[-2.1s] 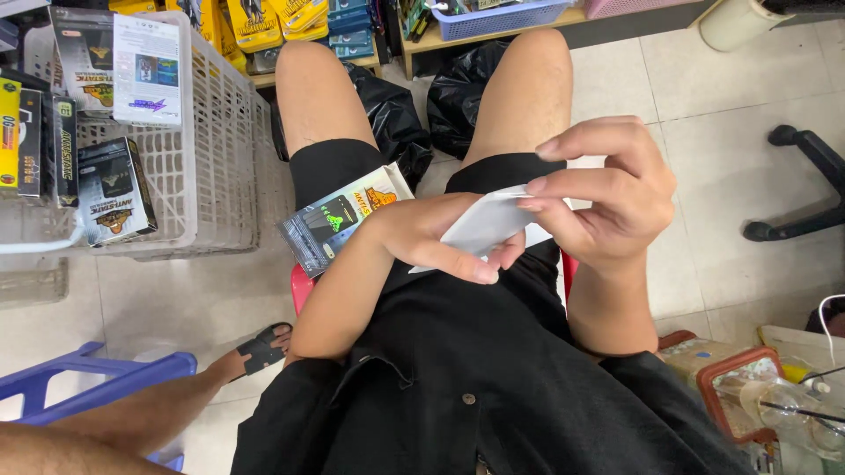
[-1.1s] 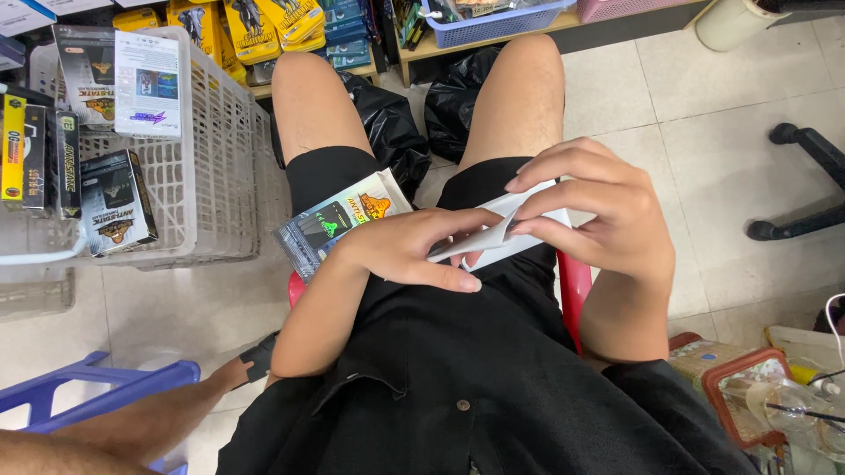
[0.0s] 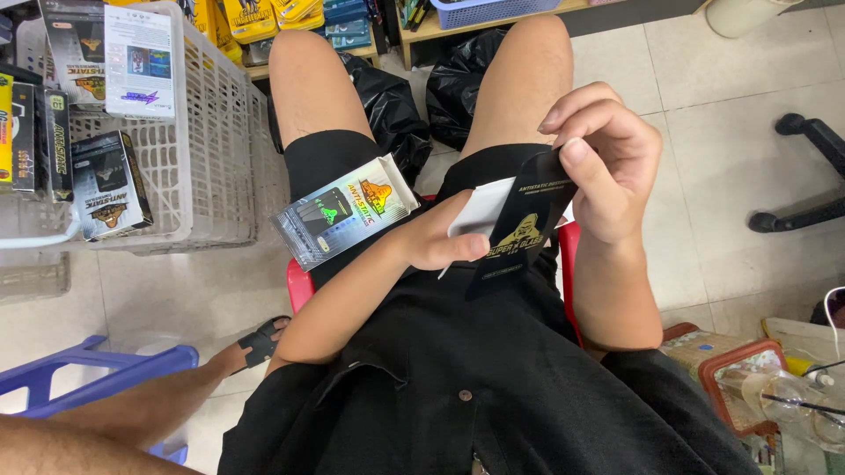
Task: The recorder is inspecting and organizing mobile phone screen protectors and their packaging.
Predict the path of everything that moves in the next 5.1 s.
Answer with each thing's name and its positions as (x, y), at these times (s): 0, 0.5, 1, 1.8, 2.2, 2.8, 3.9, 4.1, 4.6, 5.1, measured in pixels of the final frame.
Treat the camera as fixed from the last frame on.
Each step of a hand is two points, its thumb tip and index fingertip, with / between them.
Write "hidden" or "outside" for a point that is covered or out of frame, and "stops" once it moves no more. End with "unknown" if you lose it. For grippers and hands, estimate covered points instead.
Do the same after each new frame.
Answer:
white paper sleeve: (478, 215) (393, 119) (353, 117) (377, 122) (427, 146) (458, 155) (471, 191) (476, 194) (471, 189) (479, 185)
black Super Glass screen protector: (523, 222) (458, 157) (427, 145) (445, 148) (487, 179) (505, 190) (684, 170) (665, 159) (661, 155) (596, 149)
left hand: (484, 249)/(536, 197) (395, 154)/(496, 147) (358, 140)/(455, 122) (383, 148)/(452, 140) (428, 171)/(505, 181) (460, 183)/(511, 206) (461, 189)/(477, 169) (463, 194)/(479, 173) (483, 194)/(481, 162) (482, 191)/(480, 172)
right hand: (567, 144)/(563, 153) (539, 211)/(553, 150) (419, 324)/(383, 271) (459, 305)/(412, 221) (553, 263)/(466, 167) (636, 102)/(594, 17) (771, 167)/(811, 137) (744, 163)/(830, 127) (729, 156)/(820, 120) (634, 138)/(722, 96)

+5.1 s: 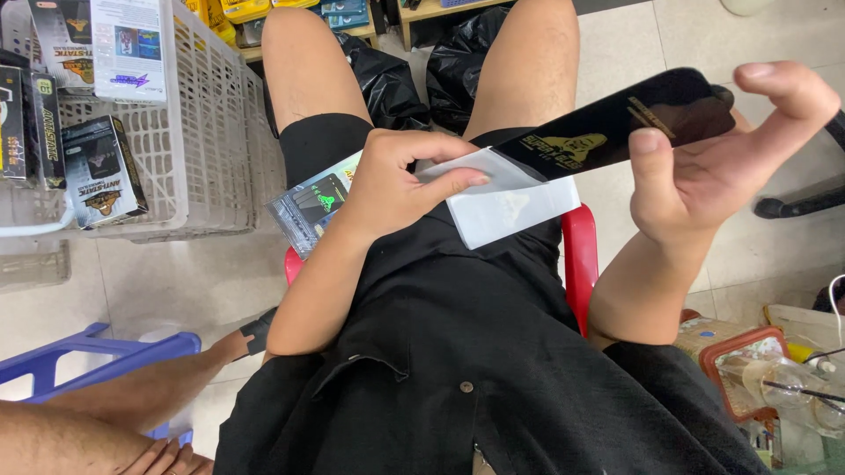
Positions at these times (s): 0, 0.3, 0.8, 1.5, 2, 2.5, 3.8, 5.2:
silver anti-static screen protector box: (319, 202) (319, 202) (319, 202) (357, 182) (371, 169) (371, 168) (392, 216) (349, 242)
white paper sleeve: (478, 172) (469, 161) (473, 152) (462, 127) (459, 149) (465, 157) hidden hidden
black Super Glass screen protector: (601, 133) (530, 136) hidden hidden hidden hidden hidden hidden
white paper sleeve: (515, 211) (515, 211) (515, 211) (515, 211) (515, 211) (515, 211) (560, 175) (501, 229)
left hand: (481, 178)/(479, 157) (469, 162)/(467, 146) (467, 170)/(462, 139) (388, 217)/(376, 129) (407, 198)/(368, 106) (404, 203)/(383, 107) (426, 232)/(413, 163) (495, 267)/(533, 194)
right hand: (642, 121)/(738, 74) (562, 141)/(601, 102) (490, 163)/(500, 117) (510, 134)/(531, 117) (514, 172)/(554, 157) (506, 170)/(537, 146) (604, 149)/(600, 148) (523, 197)/(554, 190)

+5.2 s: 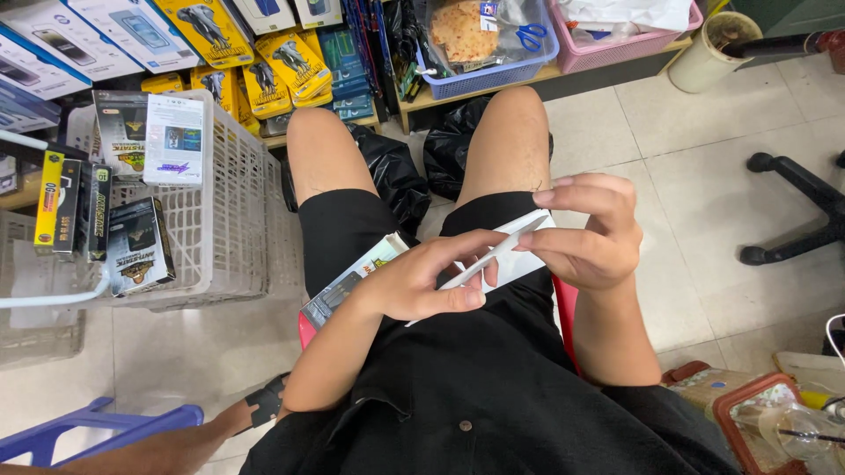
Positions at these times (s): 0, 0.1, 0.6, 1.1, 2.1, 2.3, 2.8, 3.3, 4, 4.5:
white paper sleeve: (478, 264) (480, 264) (478, 270) (472, 273) (489, 255) (457, 231) (347, 154) (347, 158) (355, 171) (377, 175)
black Super Glass screen protector: hidden hidden hidden hidden (521, 257) (493, 259) (411, 196) (412, 199) (424, 198) (440, 208)
left hand: (482, 302)/(513, 241) (483, 301)/(512, 238) (483, 305)/(505, 241) (480, 311)/(505, 248) (471, 278)/(539, 243) (450, 251)/(528, 243) (358, 173)/(453, 173) (357, 183)/(444, 170) (372, 195)/(433, 186) (389, 199)/(449, 195)
right hand: (502, 242)/(525, 235) (503, 235)/(524, 232) (504, 248)/(524, 233) (515, 249)/(526, 232) (551, 209)/(554, 213) (539, 212)/(544, 147) (428, 350)/(396, 296) (425, 346)/(391, 299) (463, 321)/(409, 278) (481, 321)/(421, 274)

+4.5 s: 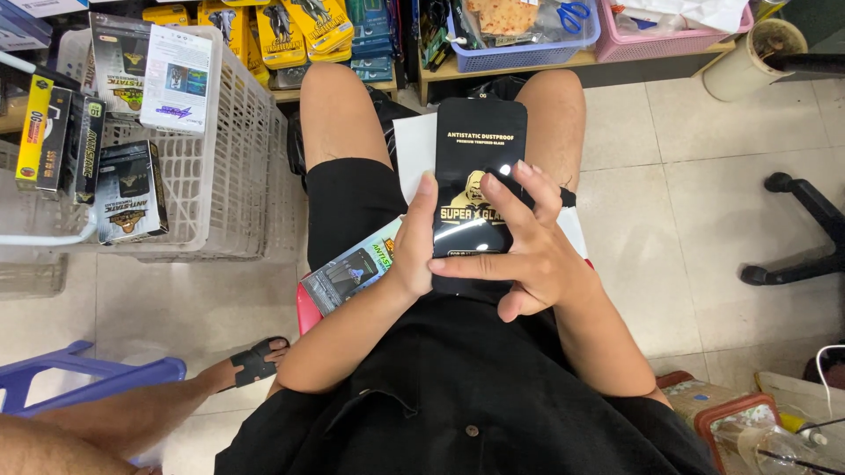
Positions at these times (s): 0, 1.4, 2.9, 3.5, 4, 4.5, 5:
white paper sleeve: (416, 152) (504, 236) (501, 217) (501, 217) (500, 218) (502, 216) (493, 221)
black Super Glass screen protector: (475, 195) (549, 263) (639, 176) (636, 182) (631, 189) (603, 190) (519, 200)
left hand: (419, 178)/(483, 181) (521, 242)/(539, 225) (504, 217)/(503, 204) (500, 208)/(503, 195) (502, 212)/(505, 199) (507, 216)/(508, 203) (493, 212)/(491, 197)
right hand: (508, 323)/(445, 263) (564, 259)/(563, 236) (716, 175)/(749, 169) (706, 185)/(743, 171) (698, 192)/(733, 173) (652, 184)/(732, 166) (523, 227)/(538, 206)

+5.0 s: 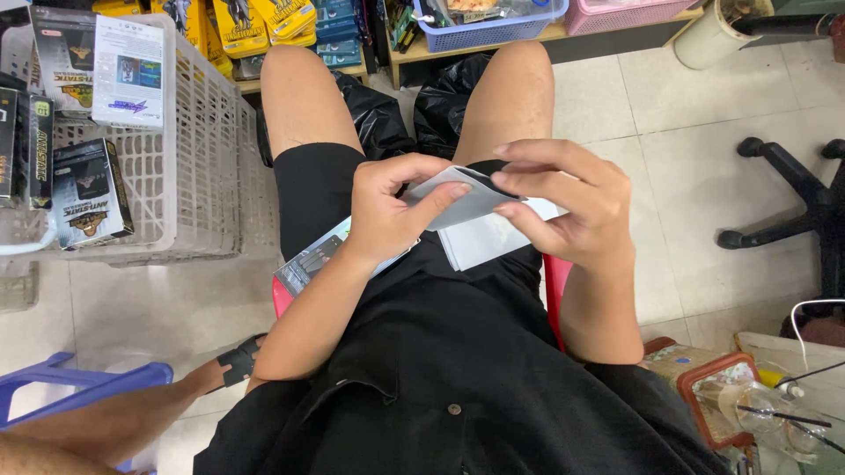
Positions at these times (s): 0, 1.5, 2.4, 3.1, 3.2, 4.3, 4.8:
silver anti-static screen protector box: (319, 259) (345, 215) (361, 219) (358, 233) (317, 235) stops
white paper sleeve: (462, 198) (458, 219) hidden hidden hidden hidden hidden
white paper sleeve: (491, 237) (491, 237) (501, 219) (528, 196) (515, 198) (477, 223) (449, 228)
left hand: (463, 189)/(460, 174) (390, 236)/(352, 170) (410, 255)/(382, 182) (411, 247)/(392, 183) (445, 257)/(441, 181) (472, 286)/(523, 197) (457, 286)/(493, 198)
right hand: (492, 202)/(504, 179) (509, 230)/(543, 231) (524, 206)/(540, 146) (573, 166)/(583, 145) (562, 176)/(578, 151) outside (465, 233)/(480, 209)

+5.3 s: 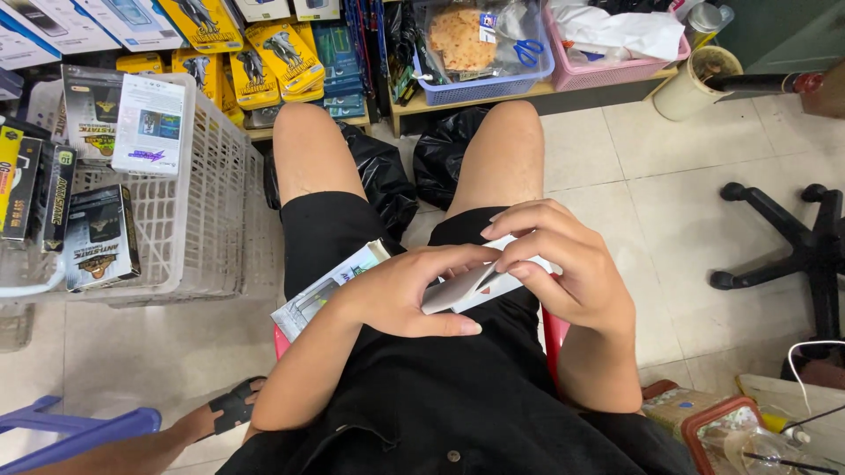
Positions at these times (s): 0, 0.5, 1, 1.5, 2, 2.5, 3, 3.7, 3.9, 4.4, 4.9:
white paper sleeve: (462, 286) (463, 285) (445, 232) (465, 274) (400, 234) (370, 201) (377, 199) (391, 197) (419, 200) (447, 216) (480, 258)
black Super Glass screen protector: hidden hidden (581, 275) (497, 284) (441, 221) (417, 210) (423, 208) (443, 210) (457, 227) (474, 259) (529, 250)
left hand: (473, 335)/(502, 257) (473, 333)/(496, 256) (465, 249)/(473, 217) (458, 283)/(525, 262) (394, 207)/(470, 197) (365, 194)/(442, 178) (373, 197)/(417, 193) (392, 205)/(449, 204) (415, 203)/(471, 214) (442, 223)/(495, 261) (478, 258)/(501, 247)
right hand: (506, 270)/(505, 264) (506, 288)/(504, 273) (646, 273)/(638, 263) (534, 229)/(527, 230) (487, 299)/(482, 211) (411, 379)/(380, 318) (421, 364)/(384, 285) (484, 314)/(414, 236) (504, 312)/(427, 231) (550, 248)/(481, 176) (533, 241)/(542, 199)

